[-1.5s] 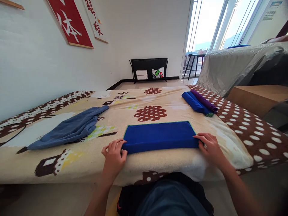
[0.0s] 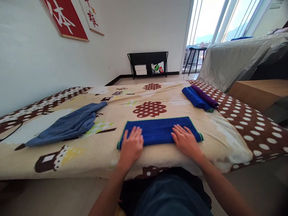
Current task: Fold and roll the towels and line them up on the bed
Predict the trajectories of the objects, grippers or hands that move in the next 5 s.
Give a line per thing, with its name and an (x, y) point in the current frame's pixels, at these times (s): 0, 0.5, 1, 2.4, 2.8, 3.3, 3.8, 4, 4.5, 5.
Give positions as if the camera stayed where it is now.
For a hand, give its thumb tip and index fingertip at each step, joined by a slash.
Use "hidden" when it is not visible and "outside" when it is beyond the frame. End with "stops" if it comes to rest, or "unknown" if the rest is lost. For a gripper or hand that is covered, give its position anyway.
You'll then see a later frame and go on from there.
royal blue towel with green trim: (158, 131) (159, 132) (159, 132) (159, 127) (159, 126) (158, 127) (159, 125) (159, 127) (159, 125) (157, 123)
left hand: (143, 138)/(145, 131) (134, 129)/(133, 122) (124, 151)/(129, 142) (147, 132)/(148, 126) (149, 128)/(150, 121) (130, 134)/(133, 127) (125, 134)/(129, 131) (131, 133)/(137, 128) (136, 137)/(139, 126) (133, 125)/(137, 123)
right hand: (172, 135)/(170, 131) (182, 125)/(183, 119) (197, 142)/(191, 135) (166, 130)/(166, 125) (163, 127)/(162, 122) (186, 128)/(182, 122) (192, 127)/(187, 125) (185, 124)/(181, 122) (180, 131)/(173, 123) (178, 121)/(175, 120)

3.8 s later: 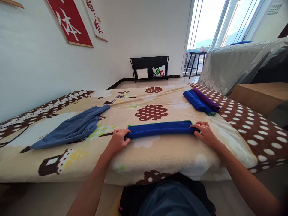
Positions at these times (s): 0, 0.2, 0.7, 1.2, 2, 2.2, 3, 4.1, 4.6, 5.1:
royal blue towel with green trim: (161, 128) (161, 130) (162, 129) (159, 127) (157, 124) (158, 123) (158, 106) (212, 88) (203, 60) (195, 94)
gray-blue towel with white lettering: (73, 128) (73, 128) (73, 128) (73, 128) (73, 128) (73, 128) (73, 128) (73, 128) (73, 128) (91, 125)
left hand: (127, 138)/(131, 134) (134, 137)/(139, 131) (139, 141)/(141, 130) (136, 129)/(140, 127) (139, 131)/(139, 123) (154, 130)/(156, 121) (136, 128)/(138, 125) (158, 129)/(160, 117) unknown
right hand: (194, 130)/(189, 128) (187, 128)/(183, 126) (182, 134)/(175, 126) (180, 124)/(177, 123) (175, 128)/(174, 119) (164, 129)/(160, 120) (184, 100)/(182, 100) (243, 19)/(235, 45) (214, 52)/(219, 51) (205, 106)/(203, 99)

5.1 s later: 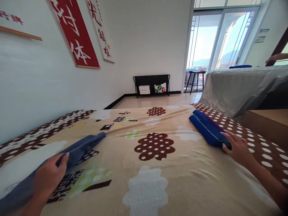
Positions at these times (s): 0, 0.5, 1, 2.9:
royal blue towel with green trim: (209, 128) (216, 132) stops
gray-blue towel with white lettering: (81, 172) (133, 199) outside (169, 185)
right hand: (223, 144)/(219, 133) (164, 169)/(159, 149) (185, 169)/(176, 163) (261, 172)/(238, 150)

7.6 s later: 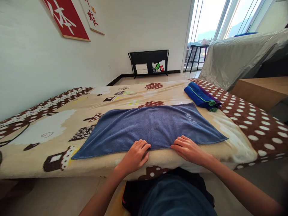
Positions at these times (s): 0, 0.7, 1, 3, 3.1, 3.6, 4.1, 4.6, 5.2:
gray-blue towel with white lettering: (151, 127) (152, 127) (151, 128) (151, 122) (151, 119) stops
left hand: (148, 153)/(151, 150) (116, 115)/(116, 111) (115, 114)/(115, 114) (109, 109)/(108, 111) (124, 108)/(124, 106) (152, 111)/(155, 108) (169, 109)/(173, 106) (186, 110)/(188, 107) (195, 108)/(194, 104)
right hand: (175, 149)/(172, 149) (182, 106)/(181, 104) (183, 105)/(182, 104) (185, 103)/(186, 103) (176, 103)/(176, 102) (152, 130)/(148, 120) (167, 122)/(167, 114) (192, 149)/(180, 139) (219, 151)/(213, 137)

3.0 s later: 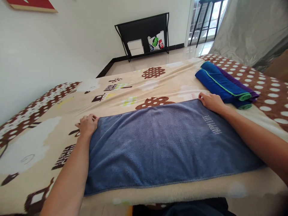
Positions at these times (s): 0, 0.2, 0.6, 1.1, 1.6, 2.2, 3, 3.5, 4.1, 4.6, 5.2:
left hand: (98, 117)/(97, 118) (116, 114)/(117, 110) (156, 115)/(159, 108) (179, 112)/(184, 106) (205, 112)/(206, 105) (217, 107)/(214, 99) (207, 109)/(205, 101) (196, 109)/(196, 102) (186, 113)/(186, 105) (166, 115)/(167, 106) (136, 118)/(137, 110)
right hand: (200, 98)/(200, 98) (189, 101)/(188, 98) (158, 150)/(151, 132) (179, 133)/(176, 119) (233, 203)/(208, 181) (267, 186)/(258, 166) (208, 184)/(204, 160) (177, 197)/(172, 168) (165, 202)/(160, 186) (144, 207)/(142, 190) outside/(116, 186)

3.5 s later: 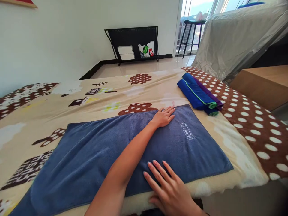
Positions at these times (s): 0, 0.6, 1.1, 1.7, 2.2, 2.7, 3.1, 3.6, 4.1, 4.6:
gray-blue towel with white lettering: (130, 149) (130, 149) (130, 149) (130, 149) (130, 149) (130, 149) (132, 152) (128, 153) (136, 153) (136, 153)
left hand: (175, 116)/(176, 110) (165, 120)/(167, 112) (148, 121)/(150, 113) (117, 124)/(119, 116) (99, 127)/(101, 120) (80, 127)/(81, 122) (74, 127)/(74, 127) (71, 127)/(76, 122) (80, 133)/(84, 126) (77, 133)/(81, 126)
right hand: (149, 205)/(146, 175) (136, 212)/(133, 196) outside/(114, 202) outside/(85, 202) outside outside outside outside (97, 166)/(96, 151) (142, 130)/(140, 120)

